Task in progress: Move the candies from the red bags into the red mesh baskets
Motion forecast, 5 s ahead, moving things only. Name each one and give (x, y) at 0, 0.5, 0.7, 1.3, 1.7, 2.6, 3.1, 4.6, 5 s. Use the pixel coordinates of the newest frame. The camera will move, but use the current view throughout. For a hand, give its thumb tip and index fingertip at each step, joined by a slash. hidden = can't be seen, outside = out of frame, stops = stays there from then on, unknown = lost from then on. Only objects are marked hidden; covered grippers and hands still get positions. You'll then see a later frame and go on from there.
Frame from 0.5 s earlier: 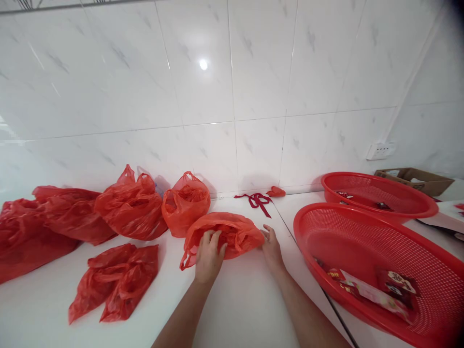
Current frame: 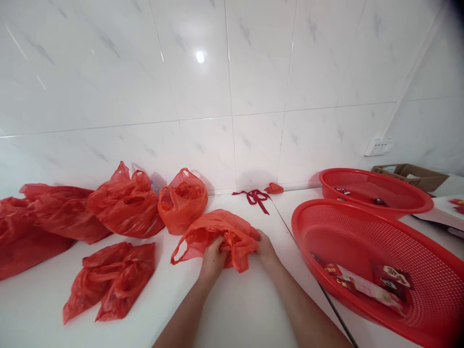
wide red plastic bag: (221, 235) (240, 222) (239, 220) (237, 213) (236, 204) stops
small red plastic bag: hidden (198, 221) (198, 220) (203, 240) (229, 250) (246, 237) (233, 254) (233, 246) (237, 256)
small red plastic bag: hidden hidden hidden (191, 232) (212, 230) (213, 217) stops
left hand: (228, 249)/(230, 248) (195, 234)/(193, 229) (194, 234)/(191, 229) (187, 246)/(182, 239) (214, 257)/(208, 238) (217, 234)/(211, 223) (223, 251)/(226, 250) (180, 247)/(178, 261) (205, 287)/(209, 293)
right hand: (246, 242)/(249, 238) (263, 227)/(263, 227) (266, 226)/(263, 225) (276, 220)/(267, 218) (264, 226)/(266, 230) (253, 252)/(249, 251) (251, 267)/(244, 268) (249, 252)/(247, 242) unknown

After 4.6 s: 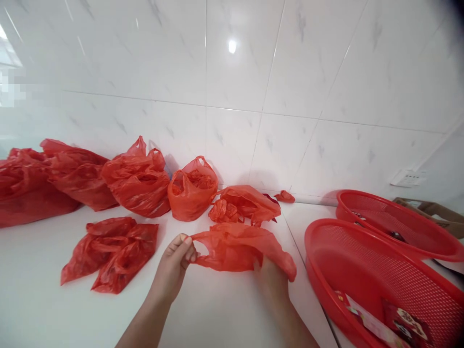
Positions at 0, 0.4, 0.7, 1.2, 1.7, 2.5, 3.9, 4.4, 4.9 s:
small red plastic bag: (241, 247) (249, 260) (238, 259) (225, 259) (235, 255) (236, 258) (237, 262) (238, 263) (243, 265)
dark red candy packets: (408, 325) (408, 325) (408, 325) (408, 325) (408, 325) (408, 325) hidden hidden (342, 266)
left hand: (189, 237)/(184, 251) (213, 287)/(214, 293) (199, 309)/(200, 290) (204, 257)/(214, 238) (210, 248)/(217, 236) (226, 263)/(233, 253) (207, 238)/(204, 227) (206, 238)/(206, 228) (203, 242)/(207, 232)

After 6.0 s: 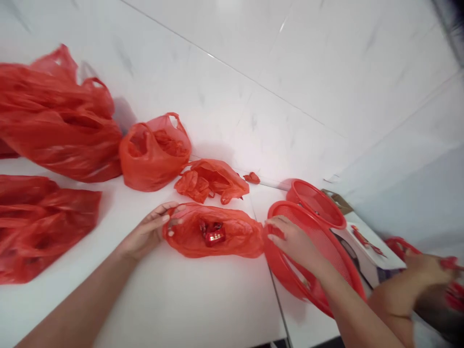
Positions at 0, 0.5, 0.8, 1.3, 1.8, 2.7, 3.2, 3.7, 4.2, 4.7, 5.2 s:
long pink and white candy packet: (297, 274) (278, 270) (265, 267) (240, 262) (220, 231) stops
small red wrapped candies: hidden (282, 241) (282, 241) hidden hidden hidden hidden (291, 239) (262, 232) (235, 225) (235, 225)
left hand: (172, 215)/(177, 205) (175, 217)/(178, 206) (175, 219)/(177, 207) (176, 219)/(179, 208) (176, 220)/(180, 208) (177, 218)/(180, 207) (175, 220)/(180, 209) (175, 221)/(180, 210) (175, 221)/(179, 211) (174, 220)/(178, 208) (182, 226)/(179, 207)

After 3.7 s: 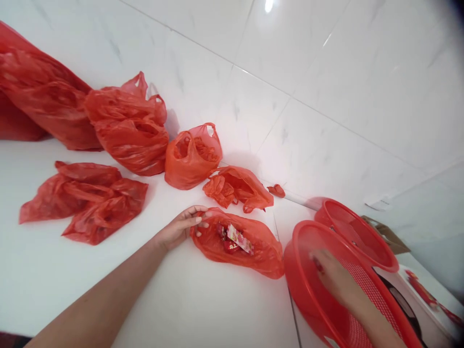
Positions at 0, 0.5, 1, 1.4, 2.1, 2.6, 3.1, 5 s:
small red plastic bag: (238, 243) (232, 241) (238, 238) (239, 237) (276, 271) (228, 250) (230, 256) (224, 241)
small red wrapped candies: (318, 265) (284, 249) (255, 235) (255, 235) hidden hidden hidden hidden
left hand: (202, 219)/(207, 210) (202, 219)/(206, 210) (201, 218)/(205, 208) (208, 224)/(207, 207) (255, 155)/(252, 135) (169, 251)/(169, 201) (223, 247)/(227, 230) (225, 222)/(219, 226)
right hand: (318, 263)/(315, 263) (257, 264)/(243, 252) (268, 271)/(272, 252) (267, 260)/(278, 239) (334, 270)/(357, 243) (270, 269)/(292, 245) (255, 237)/(247, 230) (228, 224)/(227, 231)

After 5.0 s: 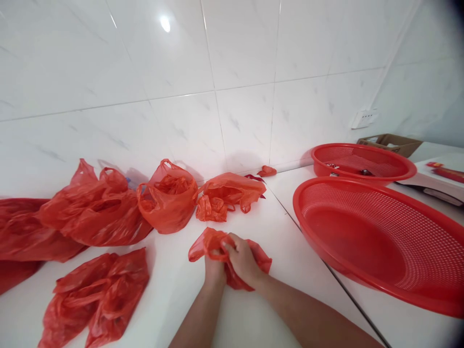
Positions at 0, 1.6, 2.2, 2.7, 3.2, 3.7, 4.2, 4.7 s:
small red plastic bag: (232, 259) (240, 268) (240, 264) (243, 265) (244, 265) (252, 263) (247, 260) (248, 241)
right hand: (226, 241)/(229, 248) (227, 246)/(229, 246) (235, 230)/(238, 236) (242, 228)/(237, 237) (239, 247)/(234, 230) (247, 240)/(239, 234) (249, 224)/(241, 223) (272, 214)/(267, 211)

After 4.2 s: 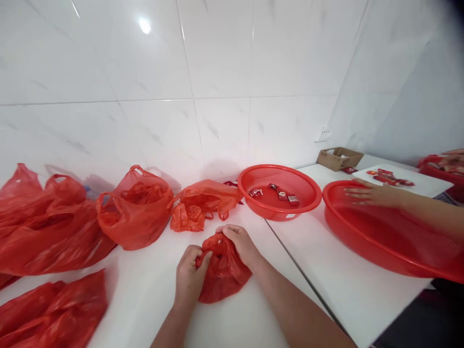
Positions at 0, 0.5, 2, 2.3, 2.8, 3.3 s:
small red plastic bag: (223, 270) (224, 250) (47, 327) stops
small red plastic bag: (188, 217) (188, 217) (188, 217) (185, 221) (178, 253) (189, 257)
left hand: (209, 253)/(203, 263) (188, 251)/(184, 258) (146, 279)/(128, 266) (192, 260)/(180, 243) (178, 253)/(176, 249) (175, 253)/(173, 250)
right hand: (226, 232)/(218, 231) (249, 221)/(244, 218) (211, 242)/(209, 226) (199, 243)/(196, 223) (183, 289)/(168, 280) (198, 256)/(190, 253)

